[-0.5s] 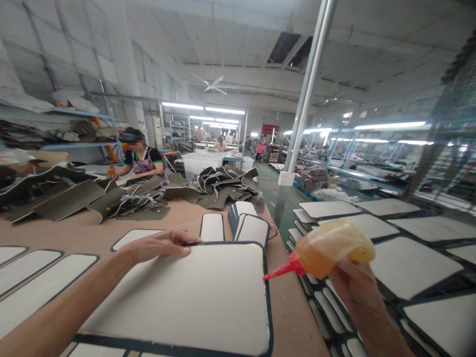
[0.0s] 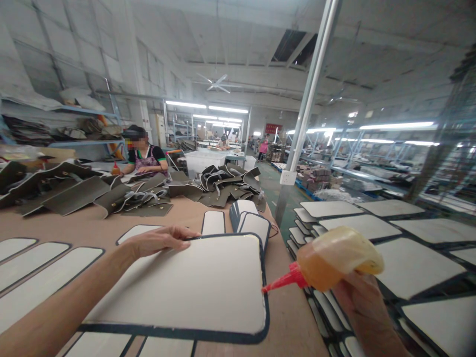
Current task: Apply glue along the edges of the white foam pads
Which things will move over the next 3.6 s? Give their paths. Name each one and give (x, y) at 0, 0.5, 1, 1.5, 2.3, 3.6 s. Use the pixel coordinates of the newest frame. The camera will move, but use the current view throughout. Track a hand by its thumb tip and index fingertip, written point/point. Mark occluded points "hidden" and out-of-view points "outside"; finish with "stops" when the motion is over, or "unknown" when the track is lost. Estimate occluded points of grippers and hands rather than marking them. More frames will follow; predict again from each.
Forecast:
glue squeeze bottle with red nozzle: (333, 258) (336, 263) (334, 264) (327, 264) (316, 264) (303, 277)
white foam pad with dark border: (190, 286) (187, 282) (187, 276) (199, 276) (211, 276) (216, 280)
left hand: (190, 247)/(203, 239) (187, 246)/(201, 237) (187, 245)/(200, 236) (193, 249)/(203, 240) (200, 252)/(201, 245) (205, 248)/(202, 242)
right hand: (334, 260)/(341, 234) (336, 266)/(340, 241) (334, 268)/(343, 248) (332, 265)/(338, 259) (319, 263)/(326, 259) (304, 282)/(310, 264)

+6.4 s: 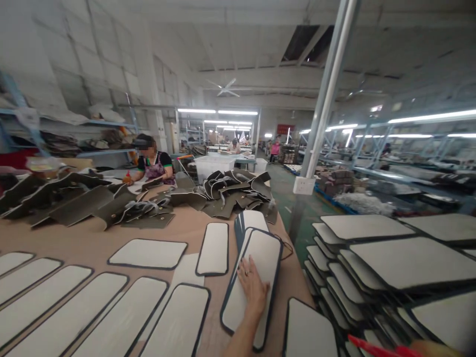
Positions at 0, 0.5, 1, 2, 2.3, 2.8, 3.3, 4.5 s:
glue squeeze bottle with red nozzle: hidden hidden (424, 332) outside outside outside outside outside
left hand: (262, 279)/(249, 255) (266, 282)/(265, 264) (258, 269)/(249, 250) outside outside outside outside/(175, 356) (163, 320)/(167, 318)

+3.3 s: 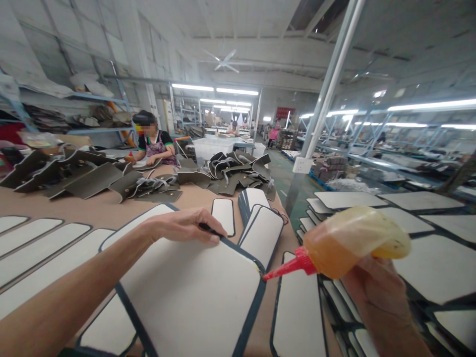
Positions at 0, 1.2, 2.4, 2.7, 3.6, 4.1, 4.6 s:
glue squeeze bottle with red nozzle: (350, 242) (348, 252) (354, 264) (358, 263) (329, 245) (315, 249) (313, 255)
white foam pad with dark border: (186, 288) (190, 285) (188, 275) (191, 280) (205, 280) (195, 290) (195, 298)
left hand: (221, 244)/(227, 250) (216, 233)/(214, 238) (208, 230)/(204, 233) (208, 228)/(203, 232) (202, 235)/(196, 241) (199, 233)/(195, 239) (204, 227)/(197, 234)
right hand: (348, 242)/(357, 222) (349, 258)/(357, 237) (352, 269)/(362, 240) (358, 267)/(381, 243) (333, 248)/(338, 239) (321, 252)/(324, 233) (316, 260)/(325, 232)

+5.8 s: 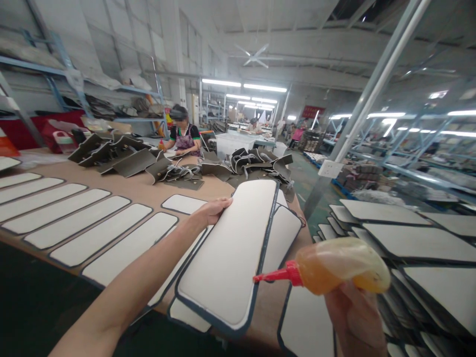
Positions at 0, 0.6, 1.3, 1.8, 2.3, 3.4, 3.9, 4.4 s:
glue squeeze bottle with red nozzle: (338, 266) (336, 270) (345, 278) (322, 252) (280, 250) (283, 257) (355, 234) (345, 233)
white foam pad with dark border: (232, 251) (231, 241) (236, 216) (238, 202) (256, 214) (249, 234) (228, 245) (202, 257)
right hand: (339, 272)/(347, 249) (334, 274)/(341, 255) (347, 279)/(361, 271) (328, 255)/(330, 245) (289, 250)/(282, 242) (293, 259)/(283, 249) (368, 236)/(367, 221) (349, 235)/(354, 218)

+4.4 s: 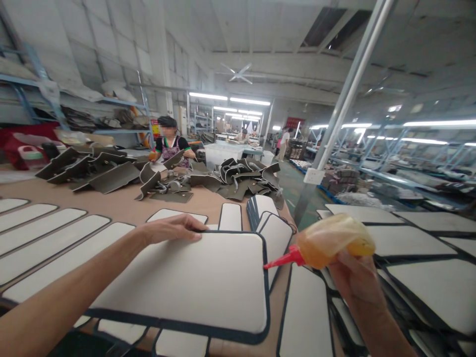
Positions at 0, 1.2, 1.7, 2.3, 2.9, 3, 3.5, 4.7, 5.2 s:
glue squeeze bottle with red nozzle: (331, 241) (356, 275) (356, 274) (349, 266) (338, 259) (335, 259) (319, 256) (296, 261) (288, 268)
white foam pad with dark border: (192, 280) hidden (191, 279) (214, 267) (216, 269) (214, 270) (212, 273) (219, 260) (218, 251)
right hand: (335, 243)/(338, 225) (357, 280)/(361, 252) (360, 276)/(363, 254) (357, 268)/(363, 257) (340, 261)/(350, 252) (337, 260)/(345, 254) (320, 256)/(327, 252) (295, 260)/(302, 245) (288, 270)/(292, 256)

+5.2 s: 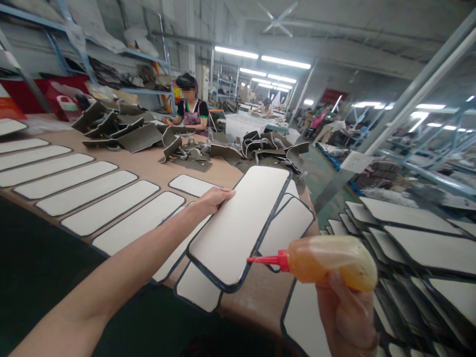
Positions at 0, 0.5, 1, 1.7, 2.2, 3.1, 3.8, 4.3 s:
glue squeeze bottle with red nozzle: (329, 262) (347, 263) (388, 218) (337, 256) (362, 257) (426, 258) (351, 238) (349, 223)
white foam pad with dark border: (239, 224) (236, 218) (240, 231) (240, 227) (228, 217) (231, 233) (260, 248) (261, 251)
left hand: (242, 195)/(237, 197) (238, 189)/(232, 193) (243, 196)/(244, 197) (244, 190)/(241, 192) (230, 183)/(229, 185) (225, 206)/(230, 202) (253, 221)/(257, 207) (255, 227)/(258, 213)
right hand: (330, 265)/(334, 250) (349, 262)/(350, 242) (390, 220)/(410, 212) (342, 258)/(346, 249) unknown

